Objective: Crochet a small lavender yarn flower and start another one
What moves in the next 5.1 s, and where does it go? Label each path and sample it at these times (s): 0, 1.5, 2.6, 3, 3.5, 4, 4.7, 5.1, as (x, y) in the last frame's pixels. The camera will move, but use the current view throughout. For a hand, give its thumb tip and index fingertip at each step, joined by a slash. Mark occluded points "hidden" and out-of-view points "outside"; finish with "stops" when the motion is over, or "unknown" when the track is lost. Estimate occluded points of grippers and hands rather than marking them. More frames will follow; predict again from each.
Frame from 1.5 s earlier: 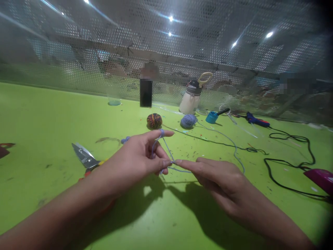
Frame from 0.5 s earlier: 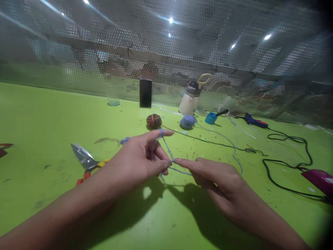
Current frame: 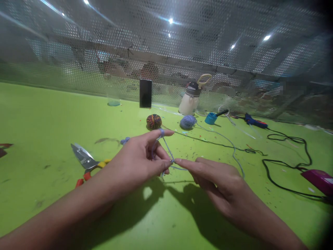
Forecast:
green-handled crochet hook: (179, 165) (180, 161) (176, 163) (176, 165) (185, 165) (185, 162) (186, 161) (184, 167)
left hand: (174, 162)/(174, 134) (175, 161)/(168, 132) (172, 157)/(171, 135) (171, 157)/(172, 138) (176, 163)/(179, 159) (175, 165)/(175, 159) (177, 165)/(162, 130) (178, 156)/(172, 135)
right hand: (201, 177)/(176, 164) (193, 172)/(175, 161) (197, 177)/(173, 160) (195, 178)/(171, 163) (188, 169)/(175, 157) (191, 170)/(176, 154) (185, 165)/(175, 153) (185, 168)/(172, 156)

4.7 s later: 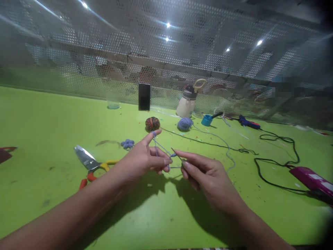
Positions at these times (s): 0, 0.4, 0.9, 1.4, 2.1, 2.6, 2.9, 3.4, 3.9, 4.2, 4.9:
green-handled crochet hook: (182, 160) (181, 166) (179, 165) (180, 165) (180, 165) (180, 165) (183, 162) (185, 156) (193, 153) (186, 153) (191, 159)
lavender yarn strand with stitches: (172, 156) (168, 161) (169, 160) (170, 159) (169, 158) (168, 160) (166, 152) (171, 145) (169, 153) (170, 159) (175, 152)
left hand: (174, 164)/(161, 133) (175, 156)/(169, 137) (173, 164)/(164, 126) (176, 161)/(162, 128) (167, 141)/(166, 133) (172, 153)/(166, 135) (162, 139)/(152, 123) (166, 142)/(160, 122) (167, 149)/(163, 125) (173, 154)/(168, 128) (157, 140)/(151, 120)
right hand: (182, 164)/(172, 153) (182, 167)/(169, 156) (179, 168)/(168, 158) (177, 164)/(169, 153) (178, 165)/(169, 155) (179, 167)/(168, 156) (182, 165)/(172, 153) (183, 156)/(176, 152) (184, 154)/(180, 155) (175, 154)/(174, 156) (178, 162)/(185, 167)

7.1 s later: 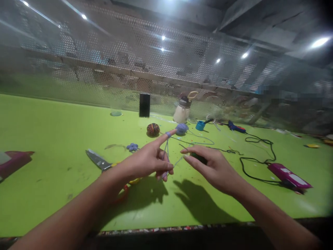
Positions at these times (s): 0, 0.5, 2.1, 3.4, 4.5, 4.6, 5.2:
green-handled crochet hook: (193, 154) (187, 153) hidden (176, 163) (187, 165) (187, 166) (185, 163)
lavender yarn strand with stitches: (172, 165) (174, 160) (175, 170) (172, 156) (180, 161) (179, 160) (177, 157)
left hand: (177, 168)/(172, 132) (180, 160)/(178, 137) (177, 168)/(183, 158) (176, 155)/(176, 140) (183, 169)/(186, 167) (183, 168)/(184, 166) (179, 160)/(181, 159)
right hand: (185, 159)/(179, 157) (174, 153)/(177, 157) unknown

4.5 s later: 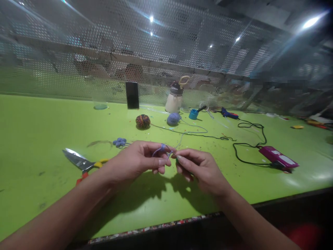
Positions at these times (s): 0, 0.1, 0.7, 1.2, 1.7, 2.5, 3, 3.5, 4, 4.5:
green-handled crochet hook: (178, 158) (178, 158) (176, 156) (173, 155) (171, 157) (169, 153) (169, 155) (169, 154) (170, 154) (181, 154)
lavender yarn strand with stitches: (170, 154) (169, 153) (166, 149) (163, 147) (161, 152) (162, 150) (161, 150) (160, 151) (164, 147) (166, 149)
left hand: (173, 163)/(176, 159) (172, 162)/(175, 159) (169, 153)/(170, 152) (161, 147)/(162, 128) (164, 149)/(162, 129) (166, 152)/(151, 116) (166, 150)/(150, 120) (160, 152)/(155, 117) (170, 148)/(151, 115) (170, 149)/(154, 118)
right hand: (178, 158)/(173, 160) (178, 157)/(173, 156) (179, 161)/(168, 147) (175, 159)/(168, 149) (175, 161)/(162, 151) (168, 156)/(161, 147) (170, 158)/(161, 150) (167, 157)/(159, 150) (171, 153)/(165, 149) (183, 158)/(174, 153)

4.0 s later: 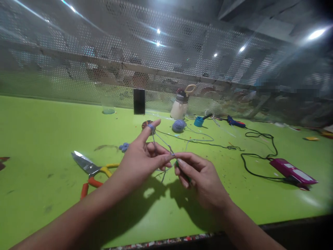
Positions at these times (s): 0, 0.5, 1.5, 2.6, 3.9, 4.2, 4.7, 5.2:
green-handled crochet hook: (177, 162) (189, 163) (188, 165) (178, 163) (181, 163) (180, 163) (181, 163) (190, 169)
lavender yarn strand with stitches: (172, 155) (174, 157) (172, 162) (168, 160) (170, 161) (169, 161) (175, 158) (173, 160)
left hand: (178, 156)/(159, 122) (179, 158)/(161, 125) (177, 163)/(163, 129) (170, 161)/(169, 130) (174, 164)/(180, 148) (172, 165)/(181, 141) (181, 163)/(183, 139) (169, 164)/(167, 164)
right hand: (178, 161)/(172, 157) (191, 167)/(182, 162) (196, 169)/(182, 166) (179, 166)/(168, 158) (183, 166)/(176, 163) (179, 164)/(174, 162) (183, 164)/(178, 159) (191, 173)/(184, 167)

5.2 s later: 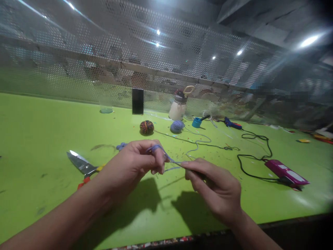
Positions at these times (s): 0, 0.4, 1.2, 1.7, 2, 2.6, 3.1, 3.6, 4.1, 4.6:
green-handled crochet hook: (187, 169) (176, 163) (183, 161) (179, 161) (175, 162) (177, 154) (175, 153) (175, 154) (173, 156) (175, 152)
lavender yarn strand with stitches: (171, 160) (167, 165) (166, 153) (168, 161) (168, 164) (166, 153) (164, 151) (166, 151) (164, 155) (168, 149)
left hand: (166, 164)/(165, 164) (173, 173)/(163, 128) (169, 159)/(158, 116) (170, 167)/(177, 143) (173, 174)/(169, 129) (173, 159)/(166, 128) (168, 154)/(163, 128) (167, 150)/(165, 134) (167, 160)/(165, 127) (171, 153)/(164, 131)
right hand: (188, 173)/(182, 167) (177, 165)/(171, 163) (183, 165)/(177, 159) (178, 162)/(174, 160) (173, 165)/(167, 152) (177, 158)/(169, 148) (175, 156)/(166, 148) (173, 157)/(164, 149) (171, 159)/(163, 151) (173, 153)/(169, 146)

